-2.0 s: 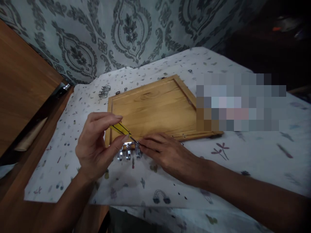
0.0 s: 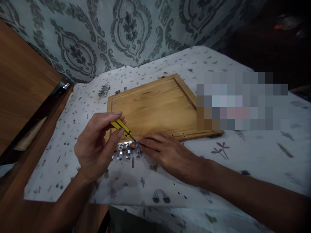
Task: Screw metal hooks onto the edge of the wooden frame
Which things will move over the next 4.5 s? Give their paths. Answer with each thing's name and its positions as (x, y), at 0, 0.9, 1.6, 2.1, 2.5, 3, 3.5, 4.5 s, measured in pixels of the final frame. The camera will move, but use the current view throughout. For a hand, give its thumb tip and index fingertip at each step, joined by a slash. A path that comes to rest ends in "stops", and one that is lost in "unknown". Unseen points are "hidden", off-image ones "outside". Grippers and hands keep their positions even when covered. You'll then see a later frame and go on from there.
left hand: (144, 133)/(142, 115) (143, 133)/(136, 116) (145, 137)/(143, 119) (147, 138)/(146, 120) (147, 136)/(148, 122) (150, 137)/(150, 125) (146, 136)/(146, 123) (144, 132)/(139, 119)

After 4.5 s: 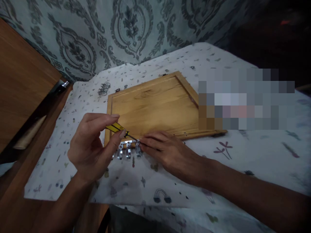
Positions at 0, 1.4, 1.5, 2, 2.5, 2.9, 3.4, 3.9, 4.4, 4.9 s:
left hand: (145, 131)/(139, 118) (145, 132)/(145, 116) (144, 132)/(143, 114) (146, 132)/(145, 118) (146, 135)/(141, 112) (146, 132)/(141, 116) (145, 133)/(146, 115) (138, 131)/(135, 114) (143, 133)/(140, 117) (142, 134)/(144, 115)

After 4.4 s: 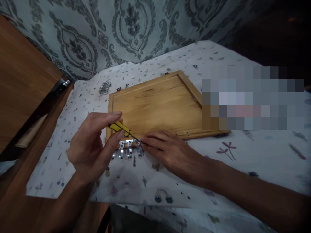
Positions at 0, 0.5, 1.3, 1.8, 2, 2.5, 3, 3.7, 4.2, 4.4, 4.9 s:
left hand: (144, 132)/(142, 115) (143, 133)/(146, 113) (145, 133)/(151, 117) (142, 132)/(140, 117) (144, 135)/(144, 120) (146, 134)/(147, 121) (146, 136)/(148, 119) (149, 136)/(152, 121) (146, 137)/(150, 121) (151, 137)/(149, 120) (148, 133)/(150, 116)

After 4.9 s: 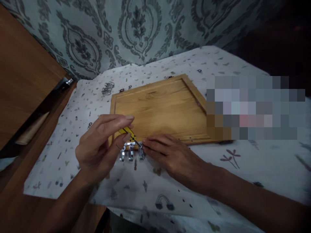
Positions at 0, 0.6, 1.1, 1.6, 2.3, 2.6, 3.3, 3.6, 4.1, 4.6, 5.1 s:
yellow and black screwdriver: (129, 132) (124, 131) (126, 131) (128, 133) (132, 127) (131, 128) (123, 127) (124, 129) (126, 131) (129, 131) (129, 131)
left hand: (151, 136)/(156, 120) (147, 133)/(146, 116) (150, 133)/(148, 117) (153, 137)/(156, 120) (158, 132)/(160, 109) (159, 134)/(157, 113) (148, 129)/(142, 105) (148, 131)/(144, 109) (151, 134)/(148, 113) (153, 135)/(154, 116) (154, 134)/(156, 118)

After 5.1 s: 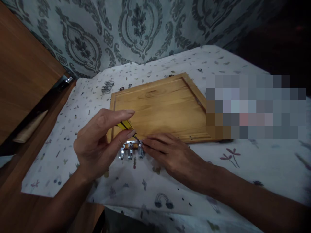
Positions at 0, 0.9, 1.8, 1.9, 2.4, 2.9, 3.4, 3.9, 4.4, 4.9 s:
left hand: (154, 132)/(155, 114) (147, 129)/(146, 109) (153, 134)/(149, 116) (156, 136)/(150, 117) (153, 131)/(155, 111) (154, 136)/(162, 112) (150, 134)/(148, 110) (152, 137)/(157, 115) (153, 138)/(161, 116) (154, 137)/(154, 117)

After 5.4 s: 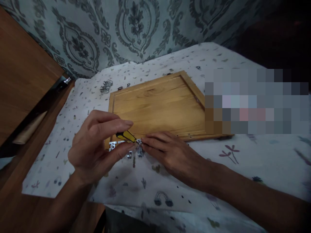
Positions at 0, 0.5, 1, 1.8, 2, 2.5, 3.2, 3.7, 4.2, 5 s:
yellow and black screwdriver: (127, 137) (129, 132) (117, 129) (123, 128) (126, 129) (130, 131) (132, 133) (133, 132) (135, 133) (120, 127)
left hand: (158, 144)/(157, 125) (152, 138)/(155, 121) (138, 133)/(126, 112) (144, 132)/(143, 114) (146, 133)/(148, 115) (152, 134)/(159, 120) (153, 136)/(158, 125) (151, 134)/(157, 126) (152, 135)/(159, 131) (137, 129)/(137, 117)

